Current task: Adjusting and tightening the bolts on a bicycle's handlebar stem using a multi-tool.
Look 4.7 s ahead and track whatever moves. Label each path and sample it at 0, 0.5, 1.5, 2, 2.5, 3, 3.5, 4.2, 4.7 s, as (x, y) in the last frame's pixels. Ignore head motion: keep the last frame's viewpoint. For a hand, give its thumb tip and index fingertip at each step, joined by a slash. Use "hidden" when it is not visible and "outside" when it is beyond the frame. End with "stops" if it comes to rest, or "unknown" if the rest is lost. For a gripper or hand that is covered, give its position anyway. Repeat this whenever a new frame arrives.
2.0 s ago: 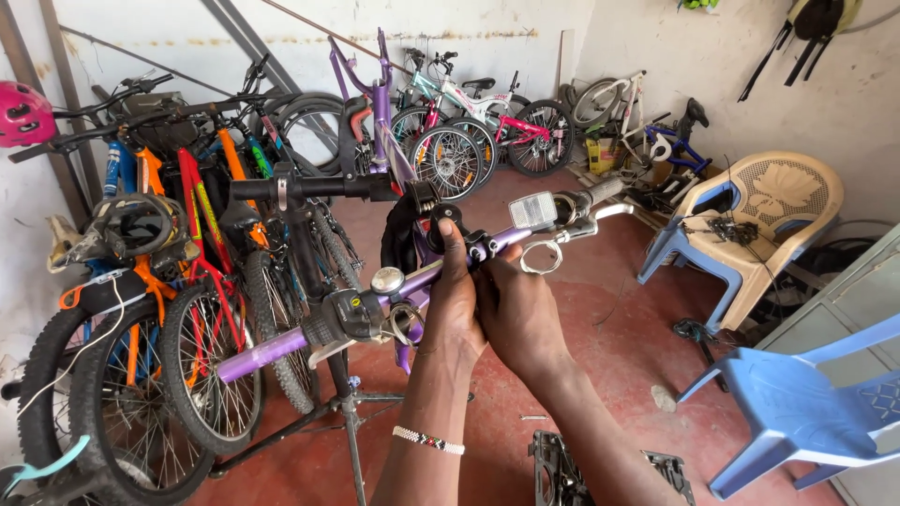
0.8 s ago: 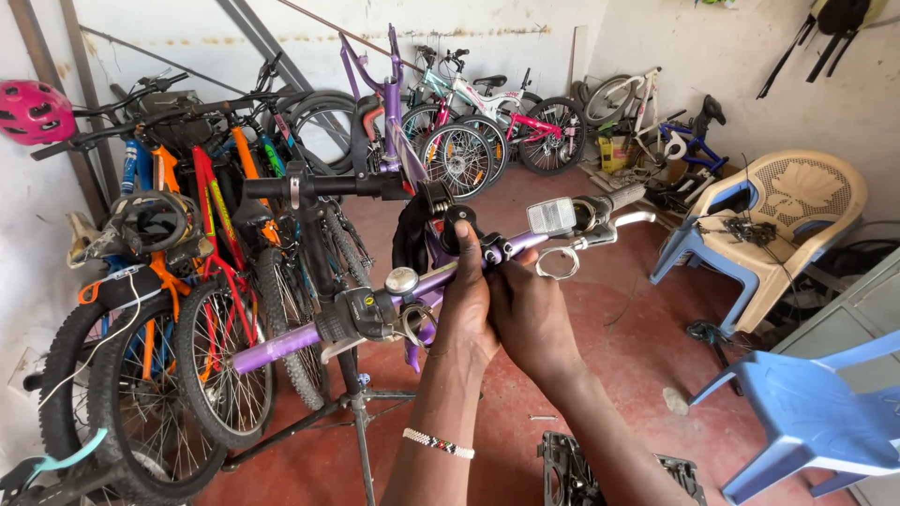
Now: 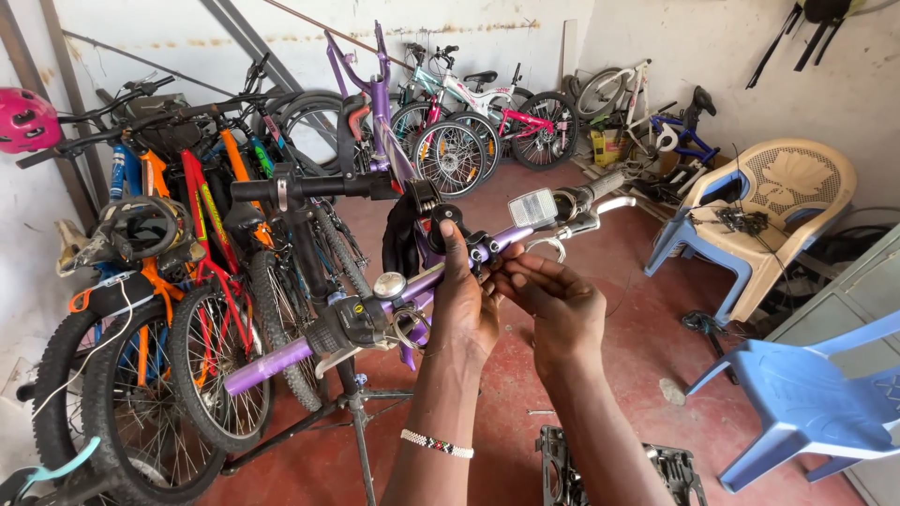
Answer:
purple bicycle handlebar: (458, 261) (456, 259) (456, 258) (457, 261) (458, 258) (460, 257) (458, 252) (448, 236) (451, 259)
left hand: (445, 219)/(492, 239) (453, 203)/(488, 238) (452, 208)/(497, 240) (465, 205)/(494, 247) (457, 207)/(504, 250) (464, 218)/(484, 246) (453, 219)/(480, 243) (495, 270)/(513, 290) (394, 139)/(379, 160)
right hand: (513, 280)/(522, 260) (499, 274)/(527, 258) (496, 272)/(503, 272) (499, 265)/(492, 284) (502, 268)/(487, 287) (501, 287)/(504, 285) (494, 262)/(487, 300) (525, 159)/(505, 214) (396, 196)/(434, 198)

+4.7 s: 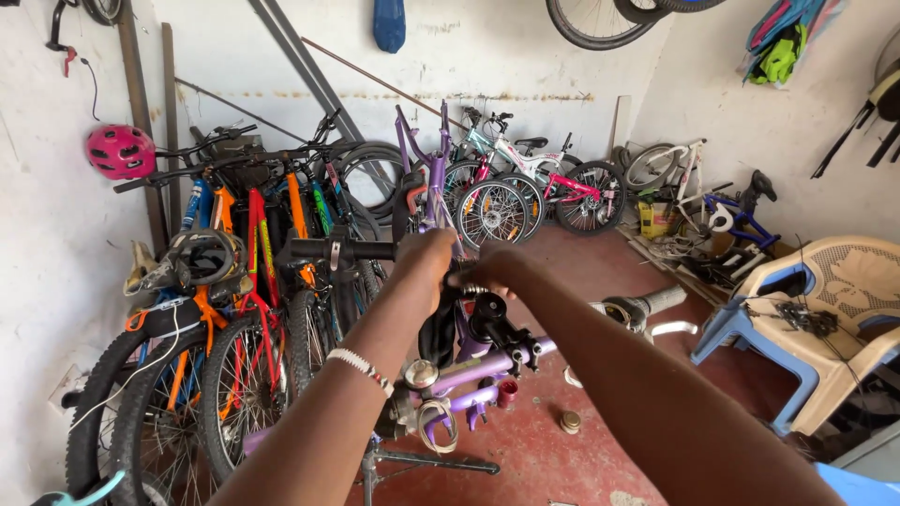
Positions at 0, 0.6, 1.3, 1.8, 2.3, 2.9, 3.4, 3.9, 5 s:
folding multi-tool: (465, 280) (509, 248) (609, 448) outside outside outside outside outside (661, 413)
left hand: (454, 233)/(436, 247) (480, 232)/(470, 223) (627, 487)/(581, 375) (555, 492)/(562, 454) (559, 498)/(558, 461) (571, 488)/(567, 479) (557, 469)/(557, 464) (525, 428)/(530, 434) (448, 505)/(418, 393)
right hand: (448, 283)/(484, 287) (511, 218)/(502, 249) (668, 433)/(570, 440) (613, 486)/(577, 452) (569, 505)/(555, 487) (571, 486)/outside (559, 493)/(549, 459) (585, 501)/outside (675, 362)/(645, 366)

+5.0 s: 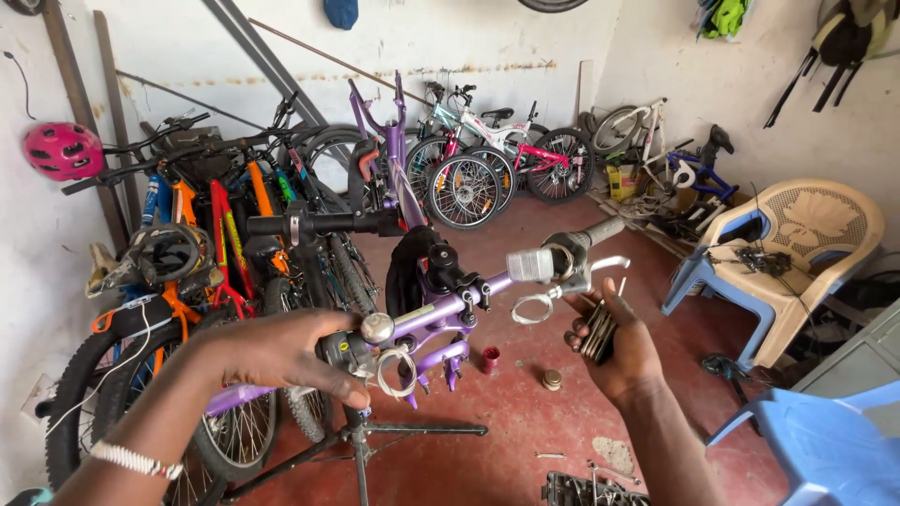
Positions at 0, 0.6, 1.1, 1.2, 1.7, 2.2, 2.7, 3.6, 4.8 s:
folding multi-tool: (600, 332) (506, 423) (508, 369) (506, 368) (507, 373) (502, 354) (491, 349) (510, 333) (515, 351)
left hand: (389, 409)/(368, 330) (393, 355)/(385, 319) (444, 312)/(438, 323) (443, 312)/(424, 331) (439, 314)/(438, 311) (451, 327)/(432, 326) (452, 323)/(446, 312) (463, 302)/(437, 320) (449, 308)/(444, 315)
right hand: (608, 284)/(583, 292) (481, 375)/(485, 384) (495, 315)/(486, 307) (493, 313)/(485, 310) (477, 357)/(486, 338) (467, 357)/(483, 332) (462, 351)/(468, 327) (481, 312)/(498, 362) (496, 314)/(484, 352)

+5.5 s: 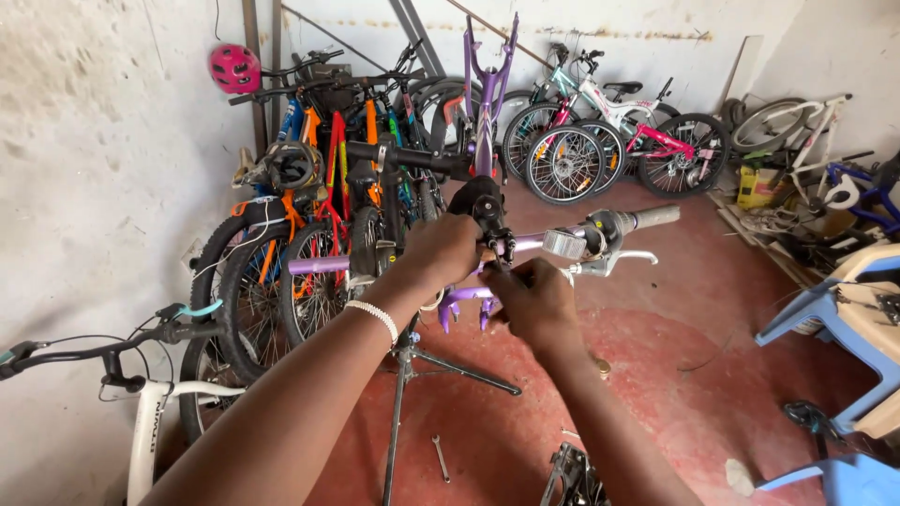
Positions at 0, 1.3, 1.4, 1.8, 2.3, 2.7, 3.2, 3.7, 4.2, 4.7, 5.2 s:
folding multi-tool: (509, 285) (503, 299) (501, 314) (499, 311) (497, 307) (504, 297) (506, 302) (495, 310) (500, 312) (510, 309) (519, 306)
purple bicycle handlebar: (481, 247) (479, 260) (478, 260) (478, 261) (476, 259) (475, 254) (474, 255) (475, 257) (477, 262) (482, 268) (483, 268)
left hand: (479, 247)/(471, 256) (477, 258)/(471, 277) (479, 261)/(474, 275) (481, 262)/(473, 272) (476, 258)/(472, 271) (471, 258)/(469, 266) (473, 255)/(469, 269) (477, 259)/(472, 269) (483, 266)/(478, 270) (489, 277)/(478, 282) (478, 275)/(463, 284)
right hand: (485, 275)/(502, 286) (477, 276)/(491, 323) (493, 271)/(481, 306) (507, 275)/(494, 297) (477, 277)/(490, 300) (510, 270)/(488, 288) (495, 268)/(494, 287) (496, 262)/(483, 297) (508, 274)/(477, 299) (479, 300)/(516, 294) (499, 294)/(515, 325)

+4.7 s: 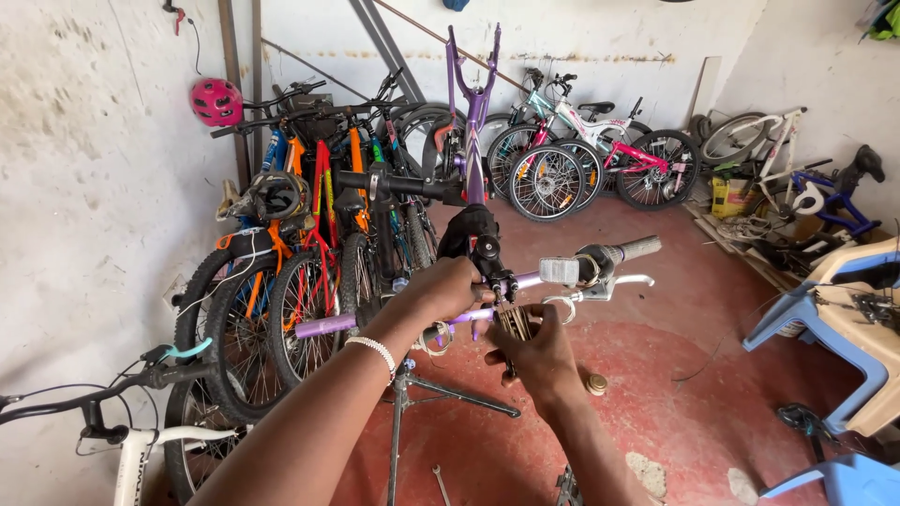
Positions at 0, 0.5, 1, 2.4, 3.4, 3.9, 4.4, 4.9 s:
folding multi-tool: (515, 329) (524, 326) (519, 336) (522, 332) (528, 347) (531, 336) (538, 330) (534, 321)
purple bicycle handlebar: (482, 288) (485, 289) (483, 288) (483, 286) (488, 284) (487, 284) (487, 278) (485, 268)
left hand: (490, 298)/(479, 303) (480, 296)/(466, 306) (492, 286)/(483, 284) (496, 290)/(481, 288) (501, 285)/(485, 283) (500, 285)/(484, 287) (483, 292)/(477, 291) (493, 277)/(475, 278)
right hand: (484, 322)/(518, 314) (503, 315)/(520, 345) (504, 315)/(509, 320) (519, 302)/(491, 326) (525, 323)/(521, 318) (530, 322)/(524, 315) (503, 318)/(537, 327) (512, 315)/(550, 301)

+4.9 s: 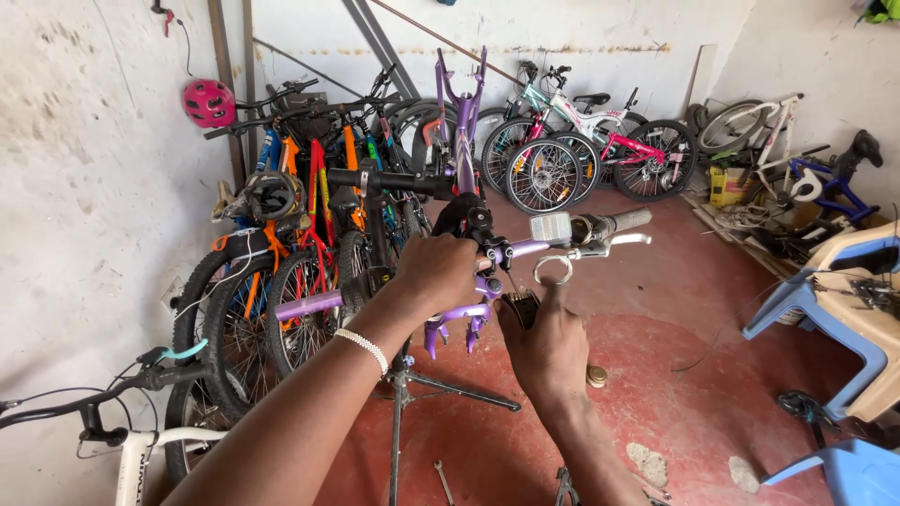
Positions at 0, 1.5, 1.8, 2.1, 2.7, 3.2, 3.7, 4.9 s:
folding multi-tool: (523, 311) (526, 340) (530, 339) (528, 346) (532, 327) (523, 334) (527, 332) (533, 341)
purple bicycle handlebar: (474, 260) (476, 281) (478, 281) stops
left hand: (482, 268)/(465, 270) (489, 280)/(472, 290) stops
right hand: (501, 306)/(540, 291) (510, 315)/(525, 329) (532, 299)/(520, 330) (512, 321)/(521, 332) (506, 328)/(527, 335) (518, 311)/(519, 341) (500, 326)/(518, 345) (521, 307)/(533, 327)

